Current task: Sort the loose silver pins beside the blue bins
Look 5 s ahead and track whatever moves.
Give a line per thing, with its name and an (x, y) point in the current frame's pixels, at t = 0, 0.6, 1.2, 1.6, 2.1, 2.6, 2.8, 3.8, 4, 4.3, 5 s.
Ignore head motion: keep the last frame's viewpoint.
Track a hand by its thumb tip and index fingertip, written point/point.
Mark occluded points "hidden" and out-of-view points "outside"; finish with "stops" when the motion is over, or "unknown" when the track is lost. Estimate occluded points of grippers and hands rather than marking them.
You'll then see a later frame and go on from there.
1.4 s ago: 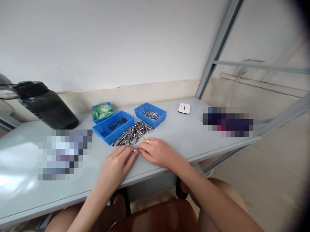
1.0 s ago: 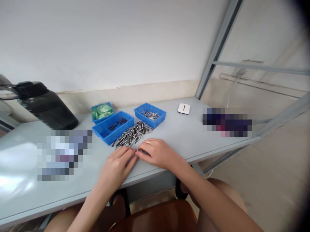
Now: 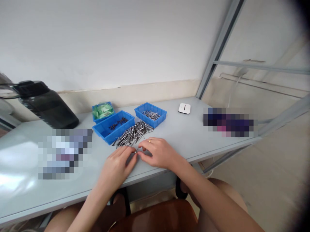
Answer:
silver pin: (135, 151) (135, 148) (136, 144) (134, 144) (135, 146) hidden hidden hidden hidden hidden hidden
left hand: (136, 155)/(135, 156) (135, 153)/(134, 153) (131, 150)/(132, 148) (128, 149)/(130, 147) (131, 149)/(131, 148) (133, 152)/(132, 150) stops
right hand: (140, 152)/(140, 150) (141, 147)/(139, 147) (144, 142)/(142, 143) (141, 149)/(138, 147) (141, 148)/(140, 149) (150, 136)/(147, 130) (153, 134)/(153, 122) (143, 145)/(141, 141) stops

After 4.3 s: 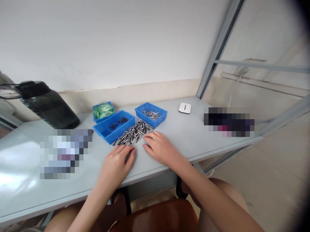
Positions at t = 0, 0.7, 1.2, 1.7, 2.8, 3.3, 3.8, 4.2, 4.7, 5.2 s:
right hand: (145, 145)/(143, 142) (145, 145)/(143, 142) (144, 145)/(142, 140) (144, 145)/(141, 139) (143, 148)/(139, 146) (142, 147)/(142, 149) stops

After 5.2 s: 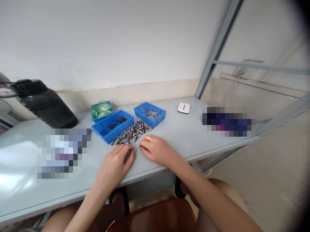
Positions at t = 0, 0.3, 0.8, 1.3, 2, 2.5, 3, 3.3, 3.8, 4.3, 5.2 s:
right hand: (142, 147)/(141, 149) (142, 146)/(141, 149) (142, 146)/(139, 147) (136, 152)/(136, 149) (139, 149)/(138, 150) (137, 151)/(138, 149) (140, 148)/(139, 150) (140, 149)/(140, 150) (140, 149)/(139, 150) (140, 148)/(140, 150) (139, 146)/(137, 144)

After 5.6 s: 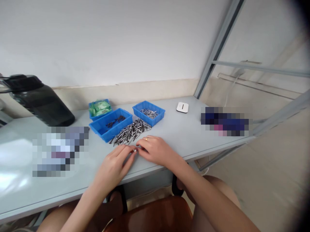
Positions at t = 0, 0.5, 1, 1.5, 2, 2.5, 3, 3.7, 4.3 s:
right hand: (138, 149)/(139, 149) (139, 145)/(139, 147) (137, 148)/(139, 150) (137, 147)/(138, 149) (137, 148)/(137, 148) (137, 149)/(138, 148) (137, 149)/(133, 144) (137, 149)/(136, 150) (137, 150)/(136, 151)

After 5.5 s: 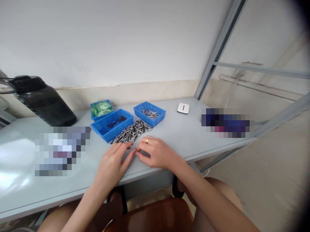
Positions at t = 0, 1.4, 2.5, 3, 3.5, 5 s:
right hand: (139, 152)/(138, 153) (151, 130)/(152, 118) (144, 140)/(140, 135) (134, 142)/(138, 136) (130, 144)/(136, 138) (133, 144)/(131, 144)

